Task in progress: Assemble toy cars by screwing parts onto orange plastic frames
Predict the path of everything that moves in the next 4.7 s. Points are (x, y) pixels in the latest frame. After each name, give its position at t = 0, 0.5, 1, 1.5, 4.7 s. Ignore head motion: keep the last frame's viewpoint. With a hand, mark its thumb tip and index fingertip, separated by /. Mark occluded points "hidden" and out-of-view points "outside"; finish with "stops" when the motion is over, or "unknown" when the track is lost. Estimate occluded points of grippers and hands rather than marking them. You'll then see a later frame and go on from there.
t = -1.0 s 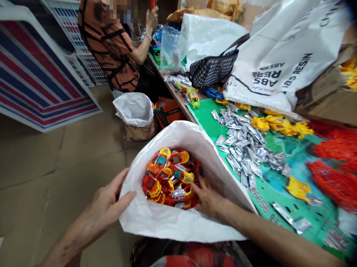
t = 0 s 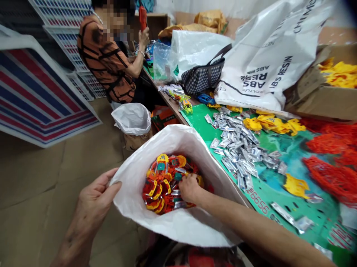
white woven sack of toy cars: (176, 187) (172, 186) (177, 179) (177, 176) (222, 180)
left hand: (126, 181)/(124, 169) (115, 188)/(114, 181) (130, 184)/(127, 176) (127, 178)/(124, 171) (206, 192)/(202, 172)
right hand: (178, 190)/(178, 182) (162, 186)/(166, 168) (164, 174)/(169, 164) (147, 201)/(150, 184) (231, 188)/(229, 193)

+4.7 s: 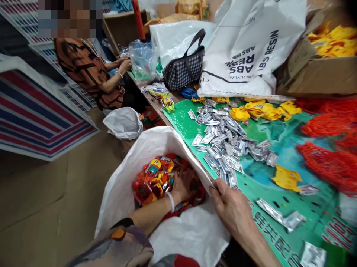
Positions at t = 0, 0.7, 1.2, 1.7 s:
white woven sack of toy cars: (162, 193) (174, 186) hidden hidden
left hand: (198, 191)/(195, 171) (176, 204)/(182, 196) unknown
right hand: (214, 188)/(213, 194) (202, 175)/(197, 175) (225, 186)/(221, 179) (319, 248)/(294, 230)

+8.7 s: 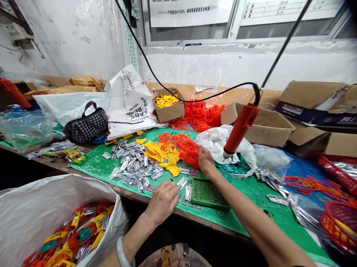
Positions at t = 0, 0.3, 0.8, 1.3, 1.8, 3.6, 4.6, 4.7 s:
orange plastic car frame: hidden hidden hidden hidden (165, 198) (171, 191) (166, 209) (170, 205)
teal plastic car part: hidden hidden hidden hidden hidden (184, 199) (172, 205) (178, 203)
left hand: (178, 195)/(181, 192) (180, 195)/(183, 191) (176, 193)/(180, 191) (184, 190)/(190, 188) (173, 186)/(178, 188) (178, 199)/(181, 199) (177, 203)/(181, 202) (178, 203)/(182, 200)
right hand: (195, 158)/(197, 154) (190, 163)/(193, 161) (187, 161)/(188, 157) unknown

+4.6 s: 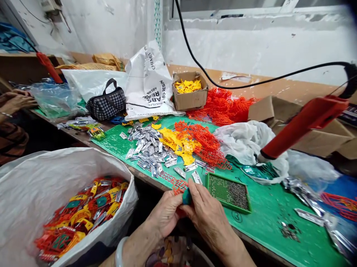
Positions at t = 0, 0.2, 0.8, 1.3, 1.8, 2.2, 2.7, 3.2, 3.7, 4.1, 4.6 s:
orange plastic car frame: (181, 199) (185, 196) (192, 193) (198, 196) (194, 195) (189, 196) (191, 199) (192, 207) (202, 215) (214, 219) (191, 237)
teal plastic car part: (187, 197) (194, 196) (198, 191) (208, 200) (202, 198) (195, 198) (196, 201) (200, 214) (208, 218) (216, 216) (192, 232)
left hand: (194, 195)/(196, 195) (194, 195)/(198, 193) (198, 199)/(203, 202) (202, 198)/(207, 195) (199, 199)/(202, 197) (199, 201)/(201, 190) (193, 193)/(198, 192) (200, 212)/(203, 206) (214, 227)/(216, 214) (224, 221)/(221, 209) (200, 241)/(197, 218)
right hand: (183, 202)/(186, 181) (195, 200)/(194, 184) (197, 196)/(196, 188) (210, 207)/(208, 194) (204, 204)/(203, 185) (199, 206)/(201, 186) (196, 210)/(194, 194) (200, 221)/(198, 205) (209, 230)/(210, 212) (223, 244)/(225, 219) (330, 185)/(329, 172)

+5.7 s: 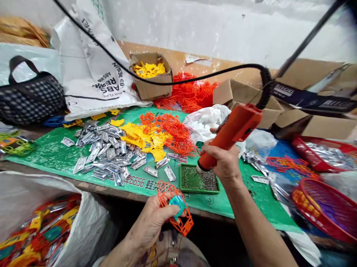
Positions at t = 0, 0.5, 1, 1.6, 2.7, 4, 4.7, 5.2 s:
orange plastic car frame: (176, 209) (176, 200) (174, 198) (175, 199) (174, 199) (175, 202) (176, 204) (169, 216)
teal plastic car part: (177, 205) (178, 198) (176, 196) (175, 196) (176, 194) (177, 198) (178, 201) (171, 209)
red electric screwdriver: (229, 137) (226, 137) (223, 138) (223, 138) (222, 160) (230, 165) (228, 167) (248, 151)
left hand: (181, 207)/(181, 207) (182, 198)/(184, 198) (181, 197)/(182, 195) (180, 195)/(180, 194) (182, 195)/(184, 189) (183, 200)/(184, 198) (181, 204)/(182, 205) (175, 210)/(175, 194)
right hand: (204, 146)/(209, 131) (202, 147)/(206, 140) (199, 147)/(202, 148) (198, 148)/(204, 140) (199, 172)/(209, 139) (199, 177)/(209, 144) (204, 179)/(214, 144) (211, 165)/(222, 137)

